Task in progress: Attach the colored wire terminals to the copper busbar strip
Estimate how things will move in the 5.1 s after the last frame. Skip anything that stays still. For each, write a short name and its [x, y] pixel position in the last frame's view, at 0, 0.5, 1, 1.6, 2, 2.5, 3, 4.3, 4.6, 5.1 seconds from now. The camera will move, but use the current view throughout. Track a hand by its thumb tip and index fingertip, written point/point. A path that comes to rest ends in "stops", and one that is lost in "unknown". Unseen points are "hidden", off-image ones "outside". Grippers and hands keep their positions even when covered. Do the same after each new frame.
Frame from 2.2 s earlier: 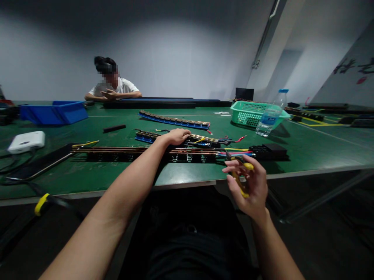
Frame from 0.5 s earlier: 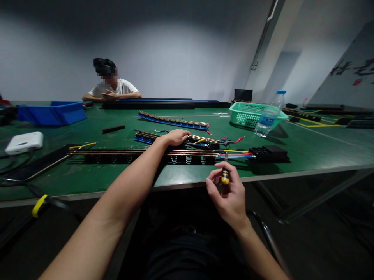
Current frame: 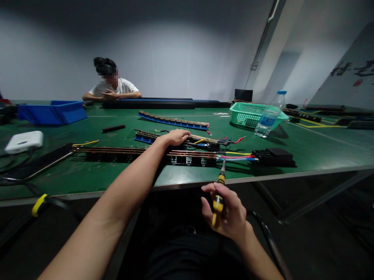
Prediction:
yellow-handled needle-nose pliers: [220, 192] [218, 140] [197, 152] [215, 142] [249, 144] [244, 143] [225, 151] [257, 181] [245, 177] [222, 172]
right hand: [204, 201]/[215, 185] [212, 143]/[215, 127] [192, 151]/[188, 145] [213, 143]/[217, 128] [257, 140]/[255, 130] [243, 139]/[244, 131] [220, 151]/[217, 145] [264, 189]/[277, 176] [240, 188]/[255, 171] [219, 183]/[206, 167]

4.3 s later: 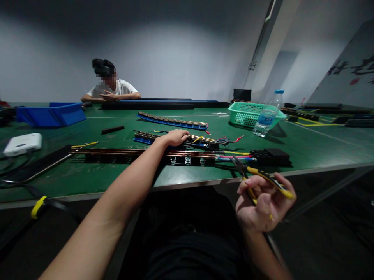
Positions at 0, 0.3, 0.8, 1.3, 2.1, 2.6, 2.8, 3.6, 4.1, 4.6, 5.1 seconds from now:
yellow-handled needle-nose pliers: [255, 180] [243, 176] [221, 171] [232, 167] [237, 166] [208, 190] [204, 170] [201, 157] [203, 154] [189, 159] [207, 154]
right hand: [262, 188]/[275, 175] [239, 187]/[253, 170] [218, 182]/[205, 167] [223, 172]/[229, 164] [252, 145]/[241, 155] [189, 199]/[193, 194] [188, 180]/[190, 172] [215, 147]/[198, 145] [208, 153]/[199, 146] [174, 177]/[173, 168] [219, 148]/[209, 148]

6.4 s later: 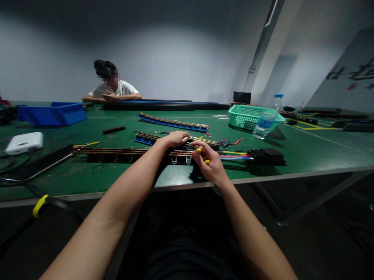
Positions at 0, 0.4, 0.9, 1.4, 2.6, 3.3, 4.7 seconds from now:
yellow-handled needle-nose pliers: [200, 152] [212, 147] [246, 148] [248, 147] [247, 172] [219, 171] [236, 166]
right hand: [192, 152]/[190, 146] [208, 149]/[207, 136] [252, 146]/[249, 136] [247, 145]/[248, 135] [261, 186]/[259, 162] [212, 185]/[203, 168] [237, 151]/[234, 161]

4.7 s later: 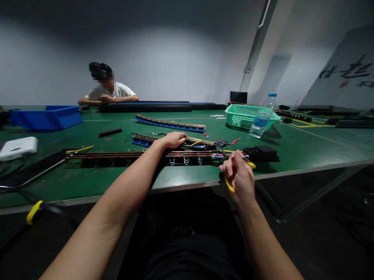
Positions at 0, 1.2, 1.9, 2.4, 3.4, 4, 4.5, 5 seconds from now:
yellow-handled needle-nose pliers: [233, 166] [200, 153] [206, 156] [194, 172] [225, 151] [249, 174] [243, 171] [219, 168]
right hand: [233, 151]/[231, 161] [207, 148]/[197, 144] [214, 148]/[206, 151] [188, 175]/[191, 157] [223, 150]/[219, 142] [254, 185]/[262, 165] [245, 181]/[255, 161] [214, 176]/[205, 163]

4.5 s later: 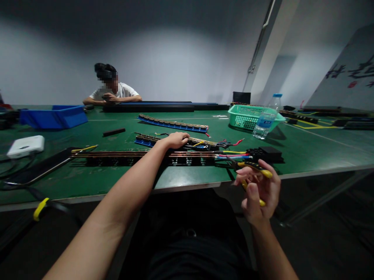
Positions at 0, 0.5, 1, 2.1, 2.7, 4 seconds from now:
yellow-handled needle-nose pliers: [248, 173] [223, 169] [227, 175] [220, 166] [209, 151] [210, 143]
right hand: [249, 182]/[260, 162] [217, 177]/[208, 164] [217, 185]/[219, 168] [223, 177]/[212, 158] [222, 142]/[206, 140] [209, 137]/[205, 132]

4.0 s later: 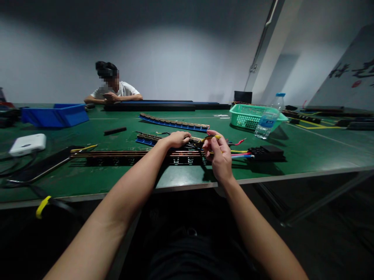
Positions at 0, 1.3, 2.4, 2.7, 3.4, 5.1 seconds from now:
yellow-handled needle-nose pliers: [212, 142] [236, 149] [255, 167] [235, 172] [235, 171] [231, 152]
right hand: [211, 136]/[207, 132] [233, 145]/[233, 138] [261, 174]/[266, 154] [226, 175]/[226, 159] [233, 174]/[236, 162] [227, 147]/[226, 146]

